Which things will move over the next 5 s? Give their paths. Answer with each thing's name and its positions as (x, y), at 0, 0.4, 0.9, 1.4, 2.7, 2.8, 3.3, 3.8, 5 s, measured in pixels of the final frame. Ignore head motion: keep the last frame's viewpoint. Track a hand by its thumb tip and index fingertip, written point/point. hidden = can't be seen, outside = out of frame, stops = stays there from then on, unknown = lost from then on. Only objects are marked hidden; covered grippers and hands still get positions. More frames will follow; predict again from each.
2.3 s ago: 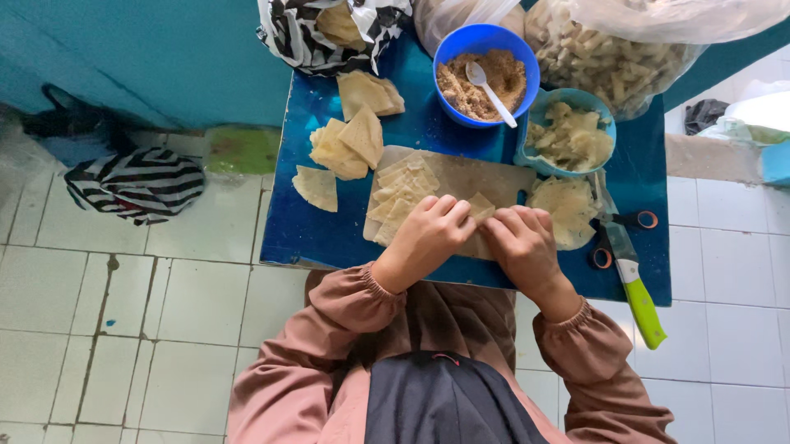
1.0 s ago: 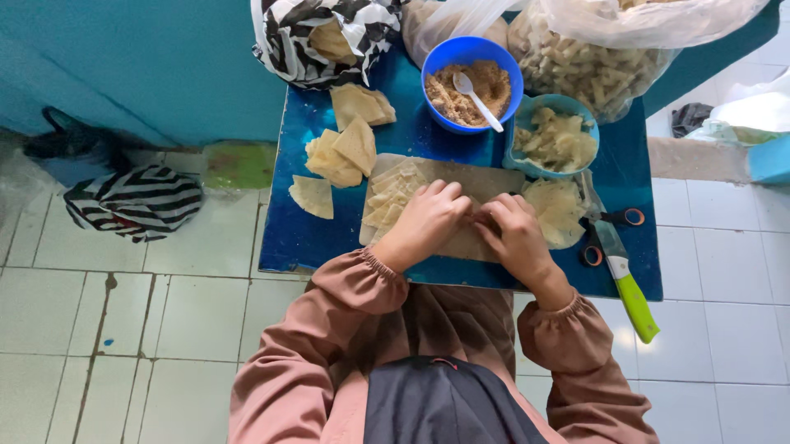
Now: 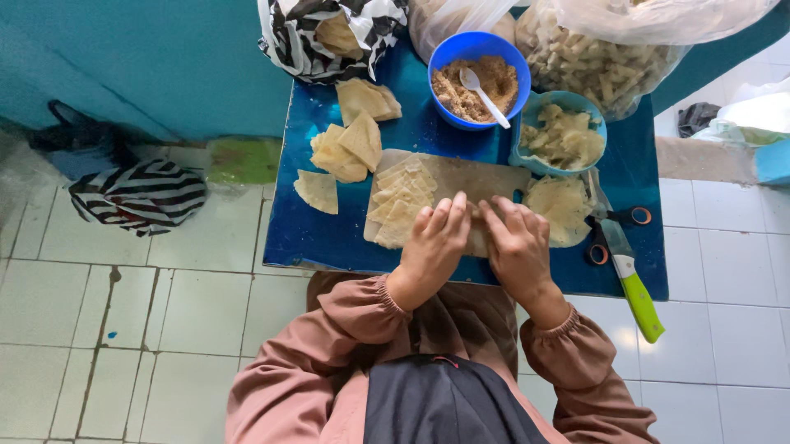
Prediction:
white plastic spoon: (483, 95) (483, 95) (483, 95) (483, 95) (484, 94) (492, 91) (487, 70) (533, 116) (508, 121)
thin pastry wrapper: (476, 212) (469, 201) hidden hidden (474, 215) (474, 215) (469, 211) (459, 217) (457, 214)
left hand: (455, 231)/(463, 202) (418, 217)/(424, 182) (371, 202)/(367, 196) (381, 206)/(377, 201) (453, 233)/(447, 226) (451, 229)/(447, 224) (450, 215)/(446, 204) (440, 221)/(439, 194) (445, 216)/(441, 199)
right hand: (491, 231)/(483, 204) (478, 211)/(475, 190) outside (438, 228)/(426, 215) (500, 113)/(517, 107) (515, 101)/(523, 97) (490, 27)/(483, 44) (578, 106)/(556, 108) (526, 135)/(529, 122)

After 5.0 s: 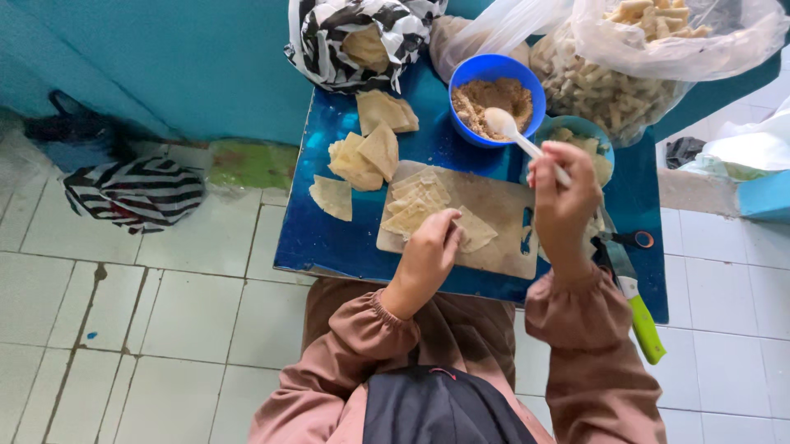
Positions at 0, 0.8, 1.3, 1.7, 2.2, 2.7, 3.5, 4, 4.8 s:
white plastic spoon: (523, 143) (495, 115) stops
left hand: (461, 230)/(458, 214) (463, 235)/(458, 228) (461, 235)/(465, 217) (458, 247)/(461, 239) (458, 246)/(462, 237) (464, 235)/(461, 230) (460, 230)/(454, 226) (459, 240)/(462, 234) (451, 242)/(459, 222)
right hand: (545, 158)/(548, 145) (490, 225)/(493, 222) (477, 235)/(476, 224) (484, 248)/(480, 240) (476, 248)/(480, 237) (476, 240)/(480, 234) (475, 236)/(473, 230) (472, 245)/(472, 235) (479, 245)/(474, 222)

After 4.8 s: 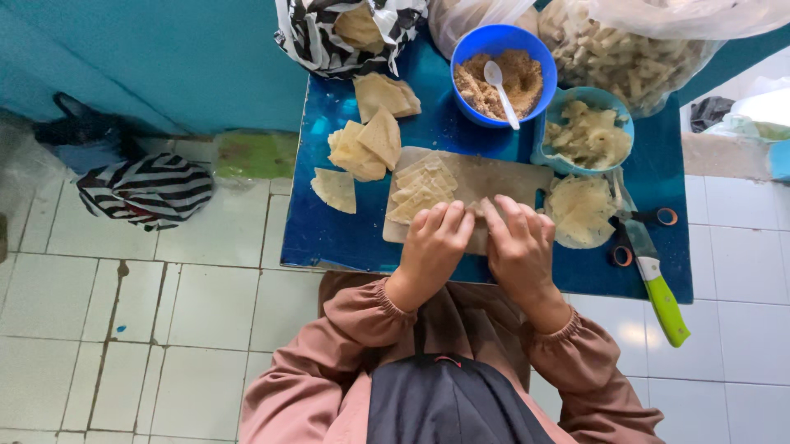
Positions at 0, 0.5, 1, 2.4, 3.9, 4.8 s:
white plastic spoon: (501, 92) (501, 92) (501, 92) (509, 84) (526, 222) (534, 66)
thin pastry wrapper: (476, 210) (472, 185) hidden hidden hidden hidden
left hand: (461, 230)/(469, 209) (398, 208)/(400, 177) (395, 181)/(391, 178) (466, 216)/(467, 210) (465, 219)/(464, 194) (474, 218)/(471, 208)
right hand: (491, 231)/(484, 207) (480, 192)/(480, 178) (628, 46)/(627, 29) (520, 104)/(519, 97) (557, 230)/(544, 221) (551, 80)/(562, 60)

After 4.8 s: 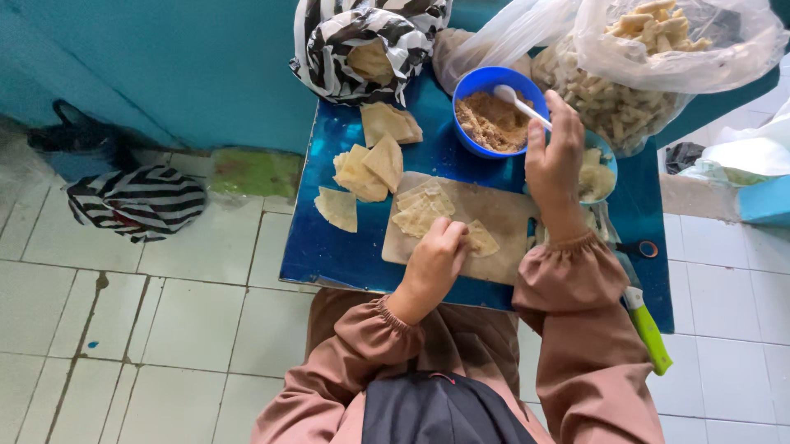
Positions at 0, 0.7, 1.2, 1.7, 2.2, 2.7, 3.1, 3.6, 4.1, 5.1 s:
white plastic spoon: (525, 109) (514, 124) stops
thin pastry wrapper: (479, 239) (477, 233) (477, 232) (480, 234) (479, 233) (474, 233) (475, 240) (478, 244) (479, 249) (598, 96)
left hand: (468, 244)/(465, 234) (473, 241)/(466, 232) (465, 247)/(469, 244) (467, 246)/(469, 239) (464, 244)/(463, 238) (465, 231)/(461, 230) (465, 250)/(469, 243) (457, 246)/(461, 239) (462, 253)/(463, 248) (400, 209)/(398, 189)
right hand: (540, 122)/(551, 106) (496, 236)/(501, 229) (488, 258)/(489, 247) (482, 251)/(486, 245) (482, 248)/(484, 241) (481, 242)/(481, 236) (478, 253)/(482, 249) (481, 256)/(485, 245) (478, 255)/(487, 247) (606, 123)/(611, 103)

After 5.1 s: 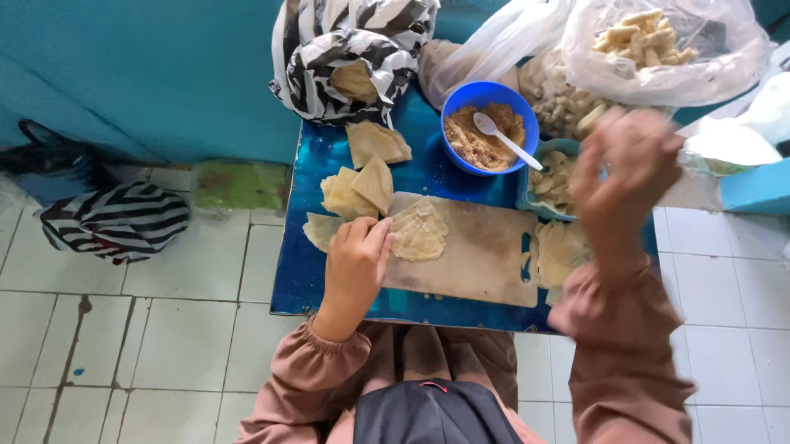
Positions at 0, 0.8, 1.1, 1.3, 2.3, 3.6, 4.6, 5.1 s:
white plastic spoon: (505, 141) (505, 141) (505, 141) (505, 141) (517, 122) (522, 266) (492, 145) (492, 145)
thin pastry wrapper: hidden (428, 243) (469, 267) (476, 267) (474, 265) (470, 271) (466, 266) (463, 260)
left hand: (393, 239)/(390, 218) (402, 224)/(392, 225) (423, 254)/(418, 250) (458, 273)/(447, 265) (454, 265)/(456, 250) (453, 269)/(454, 249) (460, 267)/(453, 265) (456, 270)/(455, 247)
right hand: (601, 147)/(606, 126) (459, 277)/(449, 267) (510, 286)/(496, 269) (533, 219)/(536, 206) (554, 105)/(534, 107) (563, 276)/(542, 269) (480, 277)/(485, 276) (470, 274)/(473, 264)

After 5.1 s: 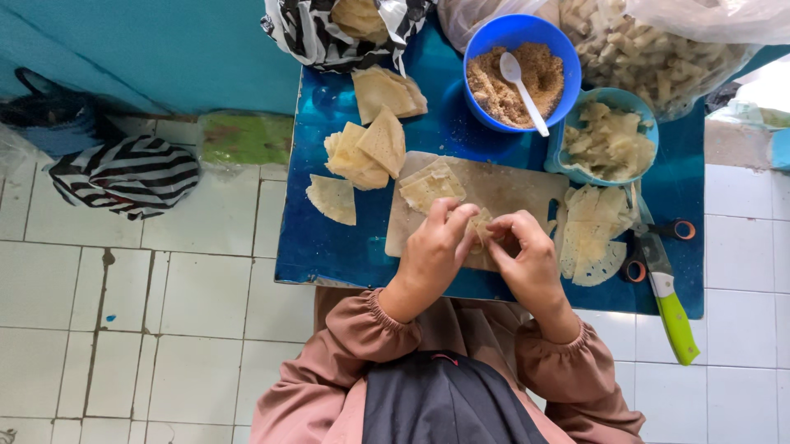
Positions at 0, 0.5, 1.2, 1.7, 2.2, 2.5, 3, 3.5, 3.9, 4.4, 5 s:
left hand: (472, 236)/(473, 211) (470, 241)/(480, 231) (464, 246)/(469, 239) (469, 242)/(468, 233) (473, 219)/(466, 217) (475, 227)/(481, 215) (477, 227)/(475, 220) (482, 223)/(492, 210) (467, 224)/(476, 204) (420, 188)/(422, 164) (420, 171)/(410, 170)
right hand: (488, 240)/(492, 229) (494, 252)/(489, 244) (488, 239)/(495, 239) (486, 237)/(489, 232) (487, 229)/(489, 224) (484, 235)/(485, 225) (489, 235)/(493, 225) (492, 224)/(496, 218) (491, 231)/(492, 208) (686, 76)/(688, 62) (461, 226)/(447, 204)

